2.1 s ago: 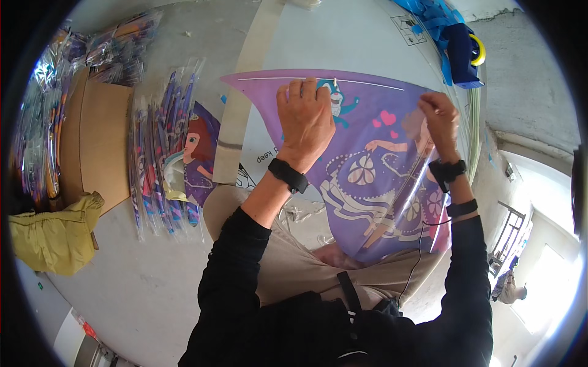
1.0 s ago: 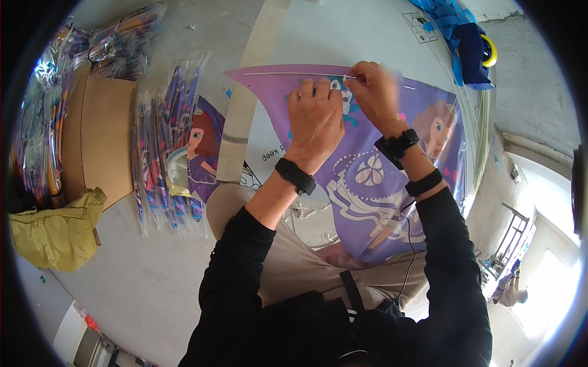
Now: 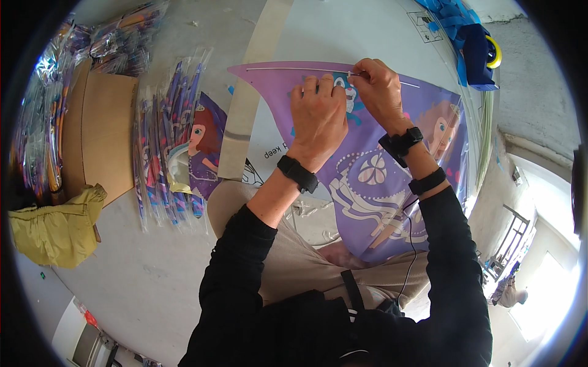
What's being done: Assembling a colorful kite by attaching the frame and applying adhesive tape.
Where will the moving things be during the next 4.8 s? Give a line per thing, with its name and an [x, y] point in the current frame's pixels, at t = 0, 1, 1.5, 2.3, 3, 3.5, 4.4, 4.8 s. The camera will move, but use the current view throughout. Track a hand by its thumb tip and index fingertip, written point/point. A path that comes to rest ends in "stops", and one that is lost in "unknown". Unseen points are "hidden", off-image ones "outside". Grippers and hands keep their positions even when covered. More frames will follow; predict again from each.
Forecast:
left hand: [337, 101]/[336, 95] [318, 91]/[316, 71] [320, 93]/[317, 75] [323, 91]/[320, 75] [308, 99]/[307, 83] [279, 181]/[277, 172] [225, 193]/[218, 187] [227, 191]/[221, 186]
right hand: [352, 77]/[356, 73] [430, 105]/[435, 101] [414, 88]/[418, 86] [421, 88]/[424, 86] [484, 103]/[483, 103] [463, 79]/[464, 76] [445, 62]/[442, 58] [445, 64]/[443, 60]

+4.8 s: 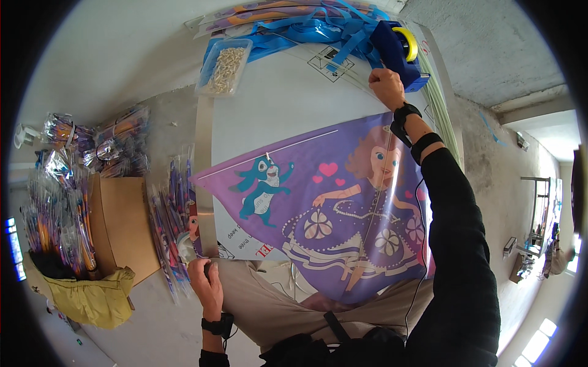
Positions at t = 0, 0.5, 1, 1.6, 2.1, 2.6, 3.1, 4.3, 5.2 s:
thin pale kite rod: hidden hidden [366, 59] [373, 159] [330, 215] [282, 260] [282, 250] [431, 161] [427, 155]
strip of clear tape: hidden hidden hidden hidden hidden hidden [412, 71] [453, 186] [449, 181]
left hand: [214, 265]/[208, 262] [214, 265]/[208, 262] [214, 265]/[209, 262] [267, 220]/[269, 196] [336, 234]/[343, 227] [273, 245]/[274, 249] [276, 246]/[277, 249] [432, 135]/[430, 138] [428, 138]/[425, 140]
right hand: [374, 84]/[371, 82] [362, 74]/[364, 71] [367, 61]/[364, 60] [397, 187]/[393, 182] [400, 260]/[397, 256] [423, 85]/[422, 81] [413, 67]/[414, 70] [458, 230]/[453, 229] [451, 232]/[447, 231]

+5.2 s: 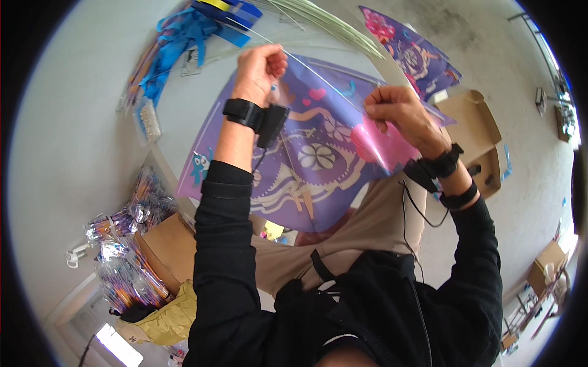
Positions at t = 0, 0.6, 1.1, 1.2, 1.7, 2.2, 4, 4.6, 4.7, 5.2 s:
thin pale kite rod: [294, 58] [288, 53] [277, 52] [252, 52] [220, 56] [240, 49] hidden hidden hidden hidden
strip of clear tape: [314, 64] [314, 62] [318, 55] [319, 54] [321, 47] [324, 44] [323, 47] [321, 49] [324, 52] [263, 63]
left hand: [277, 46]/[279, 50] [282, 47]/[285, 51] [264, 46]/[266, 49] [239, 49]/[241, 52] [214, 55]/[214, 55] [229, 45]/[231, 41] [238, 14]/[244, 15] [244, 15]/[245, 16] [248, 15]/[250, 17] [137, 71]/[133, 71]
right hand: [368, 111]/[367, 111] [371, 113]/[370, 111] [379, 107]/[377, 105] [382, 104]/[380, 104] [392, 94]/[391, 93] [399, 86]/[397, 87] [399, 97]/[397, 95] [395, 104]/[393, 103] [398, 106]/[398, 105] [404, 107]/[404, 105]

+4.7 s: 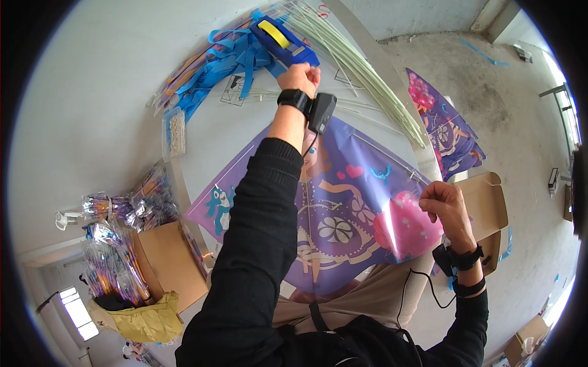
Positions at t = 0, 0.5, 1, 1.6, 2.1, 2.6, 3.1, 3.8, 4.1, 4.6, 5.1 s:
purple princess kite sail: [310, 202] [310, 202] [310, 202] [310, 202] [310, 202] [301, 204] [295, 208] [278, 210] stops
strip of clear tape: [372, 128] [322, 149] [163, 277] [178, 226] [208, 187] [221, 180] [221, 182] [222, 171] [261, 149] [265, 166] [266, 173]
left hand: [305, 59]/[306, 61] [181, 99]/[177, 96] [106, 282]/[98, 275] [153, 256]/[149, 254] [180, 221]/[179, 220] [191, 216]/[190, 216] [187, 216]/[188, 216] [181, 212]/[182, 212] [205, 191]/[206, 192] [202, 195]/[204, 195] [202, 196]/[205, 195]
right hand: [425, 203]/[425, 201] [432, 216]/[433, 213] [324, 242]/[321, 236] [229, 161]/[226, 155] [255, 125]/[254, 119] [272, 126]/[273, 120] [273, 125]/[274, 118] [292, 95]/[290, 87] [362, 82]/[360, 71] [379, 116]/[377, 106] [382, 136]/[380, 125]

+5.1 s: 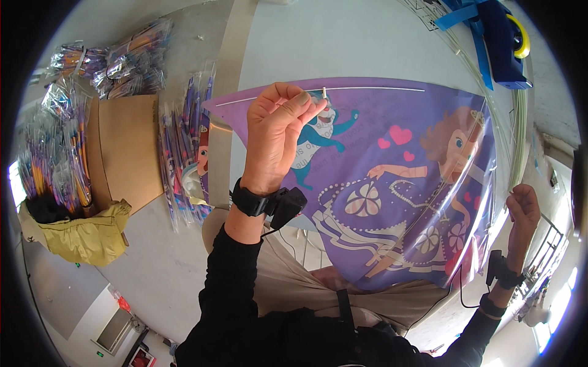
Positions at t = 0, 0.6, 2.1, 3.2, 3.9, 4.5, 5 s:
strip of clear tape: [427, 142] [427, 141] [420, 129] [339, 81] [325, 84] stops
left hand: [300, 95]/[305, 98] [300, 94]/[303, 96] [286, 92]/[286, 87] [217, 99]/[214, 99] [215, 100]/[210, 101] stops
right hand: [511, 199]/[515, 190] [509, 198]/[513, 189] [508, 190]/[511, 179] [445, 82]/[447, 74] [437, 86]/[441, 80] [434, 88]/[439, 82] [431, 90]/[438, 83]

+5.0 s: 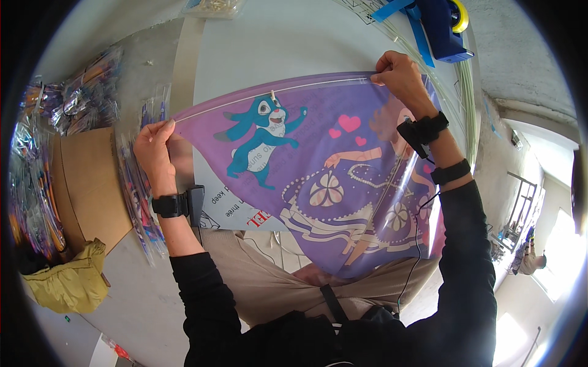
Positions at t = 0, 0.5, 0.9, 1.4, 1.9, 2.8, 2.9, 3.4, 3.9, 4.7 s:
purple princess kite sail: [345, 172] [344, 173] [346, 171] [348, 172] [349, 167] [339, 157] stops
left hand: [170, 120]/[165, 123] [170, 122]/[165, 124] [172, 120]/[166, 122] [178, 116]/[173, 119] [176, 115]/[171, 119] [264, 138]/[244, 104] [277, 145]/[257, 100] [258, 149]/[236, 101] [283, 124]/[268, 87] [186, 151]/[169, 127]
right hand: [373, 78]/[379, 71] [372, 78]/[379, 71] [381, 80]/[389, 81] [256, 146]/[265, 94] [339, 106]/[366, 75] [264, 124]/[271, 82] [262, 123]/[269, 82] [281, 116]/[294, 76] [295, 103]/[299, 70] [344, 100]/[355, 74]

